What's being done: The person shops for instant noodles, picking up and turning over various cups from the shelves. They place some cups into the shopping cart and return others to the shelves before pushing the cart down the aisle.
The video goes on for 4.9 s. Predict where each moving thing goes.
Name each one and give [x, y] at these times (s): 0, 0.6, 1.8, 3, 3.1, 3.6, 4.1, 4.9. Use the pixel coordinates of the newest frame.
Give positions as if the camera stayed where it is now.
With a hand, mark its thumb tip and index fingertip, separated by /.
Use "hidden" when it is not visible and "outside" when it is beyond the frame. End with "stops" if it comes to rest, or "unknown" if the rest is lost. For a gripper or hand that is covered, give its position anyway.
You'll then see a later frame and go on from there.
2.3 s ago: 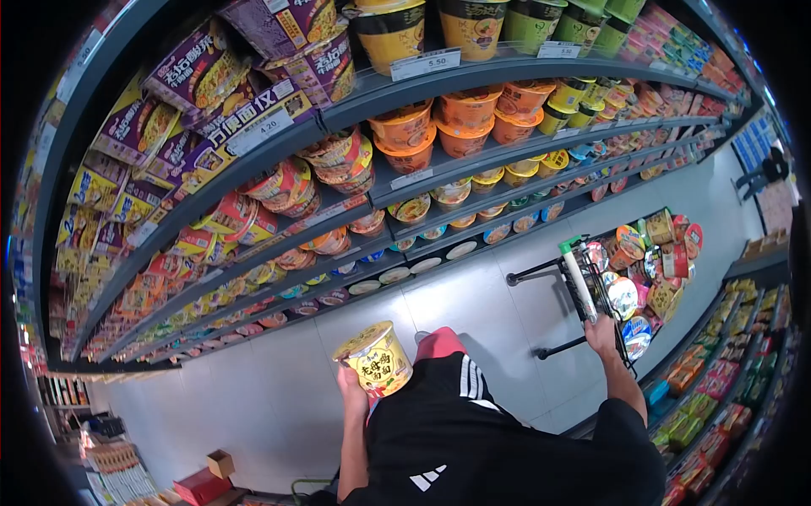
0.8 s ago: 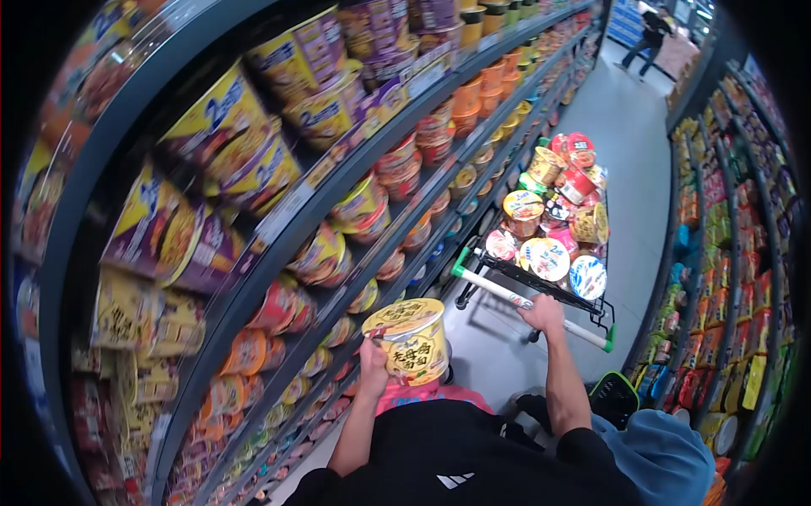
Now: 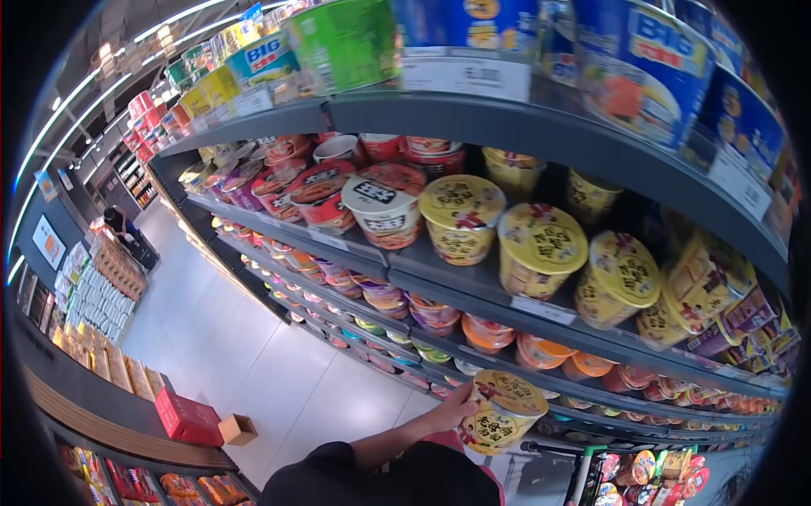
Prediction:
yellow chicken noodle cup: [502, 412] [373, 380] [359, 296] [462, 179] stops
yellow chicken noodle cup: outside outside outside outside outside outside [485, 480] [487, 429]
shopping cart with green-tipped handle: [640, 478] [585, 495] [547, 483] stops
left hand: [475, 405]/[492, 385] [324, 366]/[354, 345] [324, 305]/[350, 253] [428, 347]/[437, 334] [446, 396]/[460, 388] [468, 484]/[481, 482] [491, 462]/[510, 452] [469, 402]/[489, 369]
right hand: [570, 505]/outside [508, 489]/[514, 495] [334, 354]/[398, 311] [529, 429]/[572, 427] [550, 480]/[575, 484] outside [486, 495]/[533, 477] [500, 446]/[513, 428]

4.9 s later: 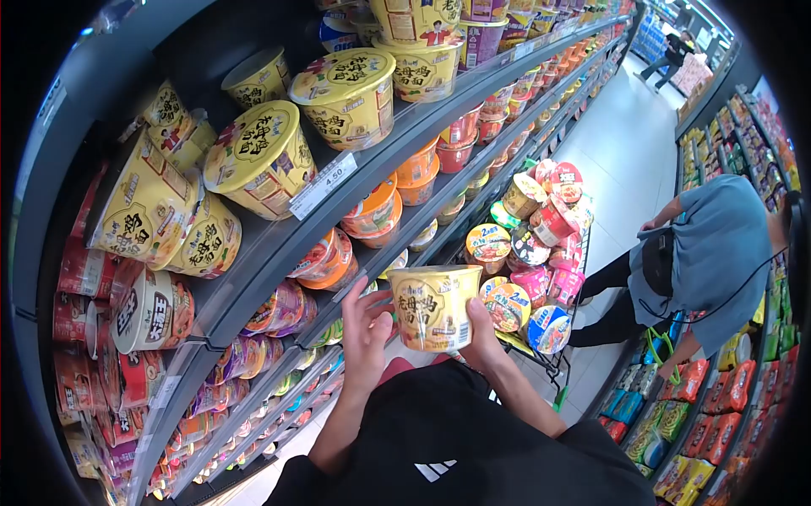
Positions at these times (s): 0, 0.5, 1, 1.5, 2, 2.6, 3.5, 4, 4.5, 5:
yellow chicken noodle cup: [435, 306] [417, 322] [397, 311] [265, 98] [220, 107] stops
yellow chicken noodle cup: [523, 195] [523, 195] [523, 195] [523, 195] [523, 195] [523, 194] [522, 192] [522, 183] [526, 272] [474, 296]
left hand: [391, 316]/[364, 279] [407, 341]/[368, 283] [411, 352]/[326, 288] [196, 288]/[91, 268] [157, 317]/[112, 309] [433, 324]/[436, 314] [458, 341]/[455, 330] [461, 335]/[459, 325] [466, 249]/[496, 250] [424, 302]/[453, 268]
right hand: [461, 299]/[446, 278] [459, 312]/[436, 289] [410, 353]/[443, 278] [283, 185]/[346, 34] [224, 148]/[264, 58] [489, 181]/[498, 161] [508, 201]/[518, 173] [517, 186]/[528, 159] [553, 298]/[554, 232] [505, 334]/[549, 284]

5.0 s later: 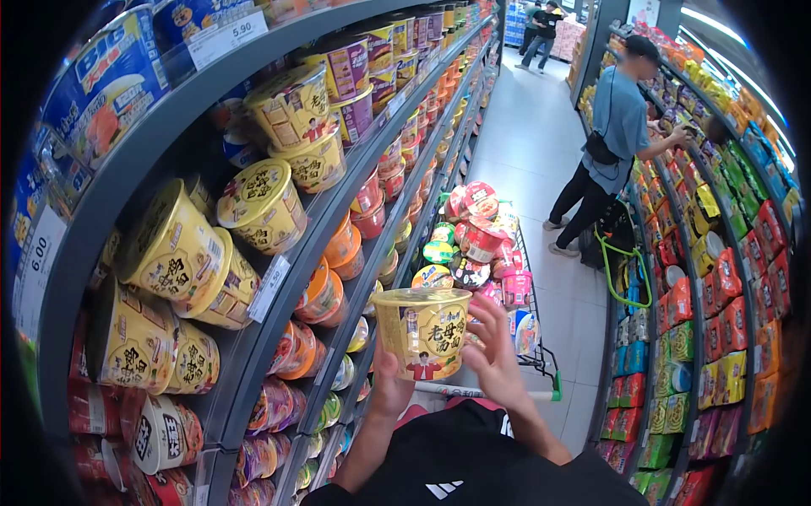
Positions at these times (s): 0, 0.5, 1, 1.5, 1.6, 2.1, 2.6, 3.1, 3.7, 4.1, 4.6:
yellow chicken noodle cup: [422, 333] [399, 337] [436, 338] [434, 327] [428, 321] [423, 328] [438, 320] [440, 311] [277, 155] [225, 157] [235, 166]
left hand: [382, 353]/[398, 317] [389, 372]/[362, 324] [421, 377]/[389, 336] [428, 373]/[388, 330] [432, 370]/[383, 322] [376, 355]/[408, 325] [393, 347]/[419, 317] [451, 346]/[402, 307] [419, 372]/[379, 348] [419, 384]/[392, 364] [421, 380]/[403, 361]
right hand: [457, 351]/[479, 296] [423, 370]/[450, 312] [480, 325]/[439, 318] [461, 331]/[452, 304] [455, 339]/[459, 298] [461, 358]/[473, 305] [478, 344]/[481, 293] [471, 353]/[464, 292] [298, 205]/[318, 122] [237, 194]/[266, 128] [308, 196]/[331, 135]

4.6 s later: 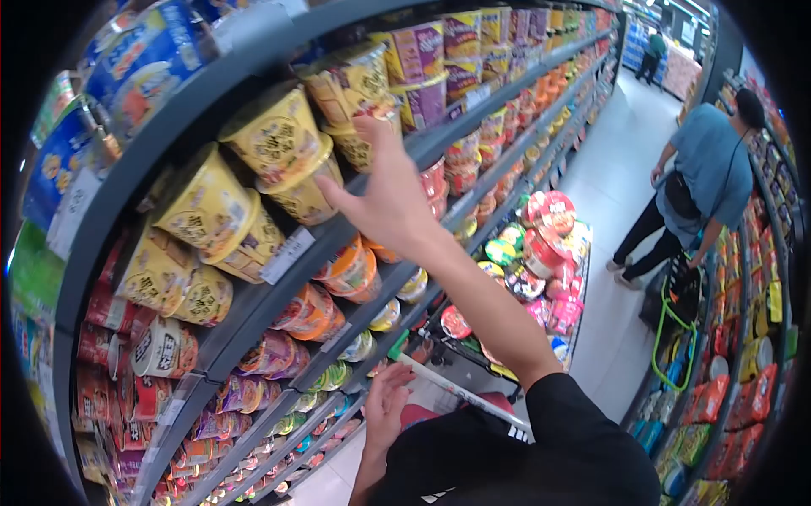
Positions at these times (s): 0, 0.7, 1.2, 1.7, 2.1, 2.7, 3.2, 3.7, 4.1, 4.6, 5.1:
red noodle cup with dark lid: [545, 252] [548, 248] [547, 274] [437, 408] [376, 472] [356, 505] [352, 493] [134, 418] [102, 353] [110, 334] [115, 337]
left hand: [406, 389]/[399, 364] [435, 370]/[430, 352] [447, 360]/[444, 338] [390, 418]/[407, 382] [351, 499]/[339, 452] outside/[318, 498] outside/[311, 493] [154, 442]/[117, 443] [116, 356]/[75, 375] [129, 342]/[80, 358] [157, 367]/[90, 366]
right hand: [326, 182]/[366, 122] [540, 249]/[568, 242] [560, 281]/[566, 266] [477, 423]/[451, 346] [413, 490]/[416, 419] outside/[374, 478] outside/[384, 490] [480, 435]/[480, 404] stops

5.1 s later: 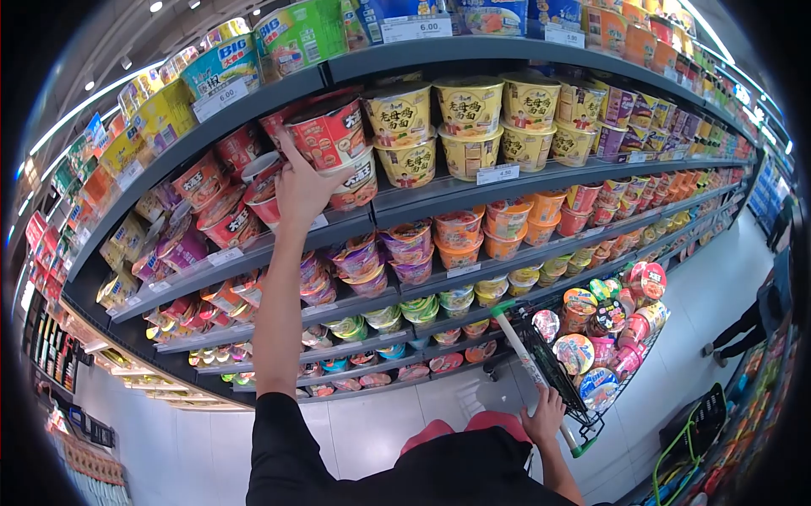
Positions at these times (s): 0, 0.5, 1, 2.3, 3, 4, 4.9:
red noodle cup with red lid: [651, 280] [651, 280] [651, 280] [649, 279] [572, 314] [427, 302] [421, 282]
left hand: [351, 173]/[279, 130] [344, 175]/[273, 131] [454, 271]/[423, 235] [525, 362]/[520, 339] [570, 322]/[555, 279] [398, 299]/[395, 282] [413, 292]/[385, 267]
right hand: [526, 409]/[541, 385] [527, 409]/[542, 386] [535, 403]/[545, 385] [639, 281]/[664, 272] [588, 321]/[596, 281] [443, 310]/[472, 280] [437, 308]/[461, 271]

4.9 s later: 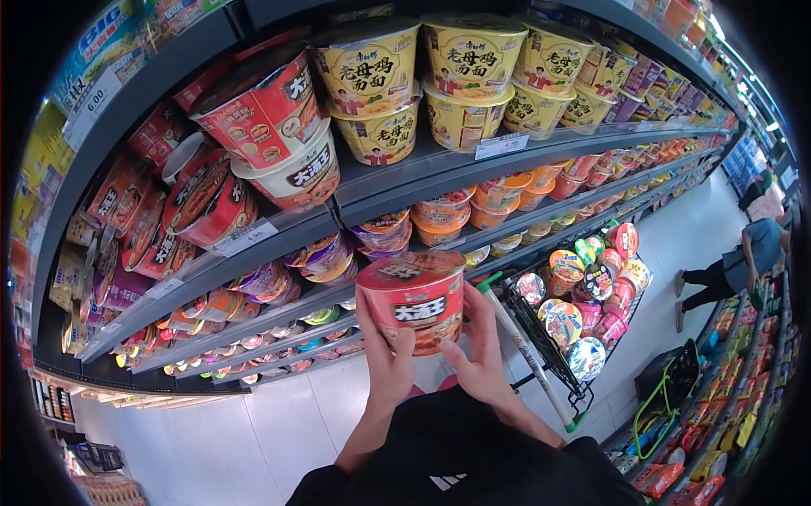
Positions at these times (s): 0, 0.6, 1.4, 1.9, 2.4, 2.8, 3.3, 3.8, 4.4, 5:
red noodle cup with red lid: [413, 301] [465, 328] [348, 338] [125, 216] [157, 172] [181, 177] stops
red and white noodle cup: [623, 239] [623, 239] [623, 239] [623, 239] [623, 239] [623, 239] [623, 239] [623, 239] [623, 236] [627, 263]
left hand: [408, 324]/[363, 285] [442, 369]/[400, 304] [369, 397]/[286, 320] [144, 237]/[88, 227] [170, 186]/[113, 180] [163, 190]/[108, 206] [544, 315]/[548, 299] [542, 336]/[549, 320] [535, 341]/[544, 326] [543, 338]/[548, 325]
right hand: [441, 344]/[464, 286] [498, 310]/[438, 309] [398, 400]/[424, 305] [398, 384]/[405, 330] [455, 375]/[467, 340] [500, 367]/[509, 336] [579, 339]/[585, 322] [629, 241]/[633, 236] [613, 241]/[630, 223] [635, 277]/[639, 247]

